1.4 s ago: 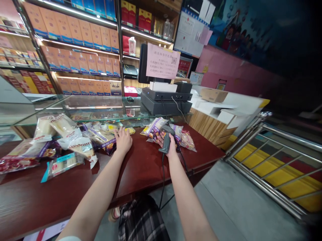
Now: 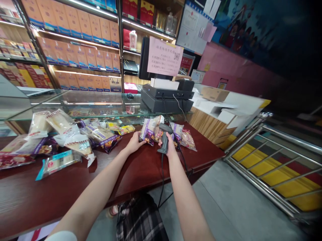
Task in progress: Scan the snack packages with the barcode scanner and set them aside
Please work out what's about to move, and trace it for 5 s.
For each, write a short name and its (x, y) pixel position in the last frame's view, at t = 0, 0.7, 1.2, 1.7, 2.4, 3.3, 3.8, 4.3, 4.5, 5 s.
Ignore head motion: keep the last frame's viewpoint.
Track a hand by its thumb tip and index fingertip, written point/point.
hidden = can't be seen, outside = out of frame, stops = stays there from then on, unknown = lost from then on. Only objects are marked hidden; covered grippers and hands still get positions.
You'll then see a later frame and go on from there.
gray barcode scanner: (165, 137) (163, 138) (164, 137) (162, 139) (149, 145) (149, 145) (163, 132) (161, 133) stops
purple and clear snack bag: (150, 129) (150, 129) (149, 129) (130, 122) (110, 133) (116, 139) (106, 147) stops
left hand: (145, 141)/(142, 135) (144, 141)/(142, 130) (144, 140)/(142, 129) (130, 134)/(127, 122) (104, 141)/(102, 127) (124, 154)/(126, 146) (134, 137)/(133, 133) (148, 135)/(145, 130) (147, 133)/(143, 132) (145, 134)/(141, 129)
right hand: (166, 132)/(161, 134) (163, 132)/(160, 135) (165, 132)/(163, 135) (163, 134)/(157, 136) (148, 139)/(143, 142) (147, 139)/(144, 142) (162, 128)/(156, 129) (160, 129)/(156, 130) stops

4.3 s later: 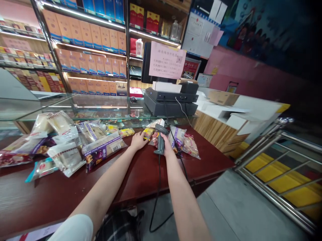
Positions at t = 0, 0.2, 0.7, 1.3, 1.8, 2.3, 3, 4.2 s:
small yellow snack packet: (148, 133) (146, 132) (144, 133) (136, 128) (136, 129) (135, 127) (136, 119) (105, 130)
left hand: (148, 139)/(145, 133) (147, 137)/(143, 136) (144, 138)/(141, 132) (133, 128)/(136, 128) (133, 128)/(135, 128) (133, 127)/(135, 128) (136, 123)/(134, 119) (132, 145)/(136, 141)
right hand: (160, 133)/(156, 134) (160, 133)/(155, 133) (158, 133)/(154, 133) (157, 133)/(153, 133) (154, 135)/(150, 135) (154, 134)/(151, 136) unknown

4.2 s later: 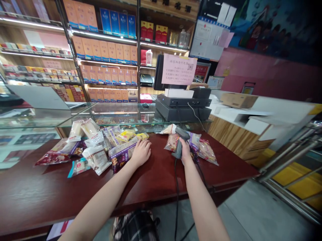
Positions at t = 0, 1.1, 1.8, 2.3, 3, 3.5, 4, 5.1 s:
red and clear snack bag: hidden (158, 148) (156, 147) (152, 141) (145, 133) (148, 133) (147, 132) (126, 128)
left hand: (150, 149)/(153, 145) (154, 152)/(154, 147) (158, 159)/(157, 145) unknown

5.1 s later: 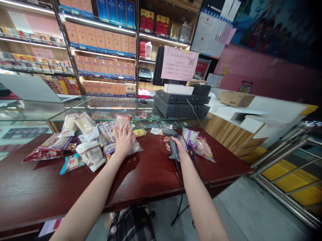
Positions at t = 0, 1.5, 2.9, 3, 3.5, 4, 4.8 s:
gray barcode scanner: (172, 142) (190, 138) (176, 144) stops
purple and clear snack bag: (190, 140) (184, 145) (158, 146) (157, 146) (154, 144) (142, 133) (142, 132)
left hand: (135, 135)/(134, 127) (140, 142)/(142, 138) (153, 150)/(150, 141) (153, 149)/(149, 141) (151, 147)/(149, 133) (143, 140)/(137, 127) (143, 140)/(135, 127)
right hand: (172, 137)/(167, 138) (188, 137)/(186, 136) (175, 140)/(170, 140) (175, 140)/(171, 141) (174, 141)/(171, 140) stops

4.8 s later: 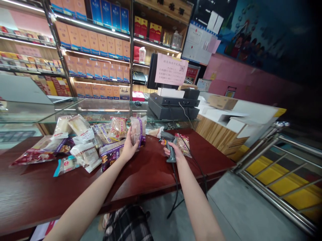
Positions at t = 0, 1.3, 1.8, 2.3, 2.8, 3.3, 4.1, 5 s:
gray barcode scanner: (170, 145) (168, 145) (172, 143) (172, 143) (171, 143) (172, 144) (173, 142) (163, 143)
purple and clear snack bag: (138, 132) (143, 142) (137, 137) (142, 146) stops
white and clear cake packet: (154, 132) (154, 132) (154, 132) (158, 132) (157, 133) (157, 133) (149, 118) (133, 128)
left hand: (138, 140)/(131, 128) (147, 151)/(148, 146) (146, 148)/(145, 144) (154, 133)/(153, 131) (152, 135)/(152, 133) (153, 134)/(152, 131) (146, 117)/(149, 119) (135, 133)/(136, 129)
right hand: (168, 143)/(164, 142) (167, 142)/(164, 141) (173, 138)/(169, 139) (173, 138)/(169, 139) (173, 138)/(168, 139) (174, 138)/(171, 139) (177, 136)/(171, 138) (164, 137)/(160, 138)

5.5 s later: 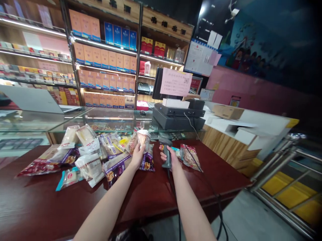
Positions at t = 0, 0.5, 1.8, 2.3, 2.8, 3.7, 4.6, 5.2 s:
gray barcode scanner: (167, 151) (165, 153) (173, 149) (175, 148) (175, 148) (174, 150) (166, 153) (168, 152)
white and clear cake packet: (143, 139) (145, 140) (141, 137) (150, 143) stops
small teal-edged snack packet: (176, 152) (176, 152) (176, 152) (169, 155) (165, 155) (157, 154) (144, 144) (146, 139)
left hand: (146, 144)/(145, 142) (146, 145)/(146, 142) (139, 148)/(137, 139) (149, 152)/(147, 145) (156, 159)/(158, 154) (156, 157)/(157, 154) (147, 147)/(145, 142) (144, 148)/(142, 136)
right hand: (166, 146)/(163, 146) (162, 148)/(159, 148) (170, 146)/(171, 146) (174, 146)/(174, 148) unknown

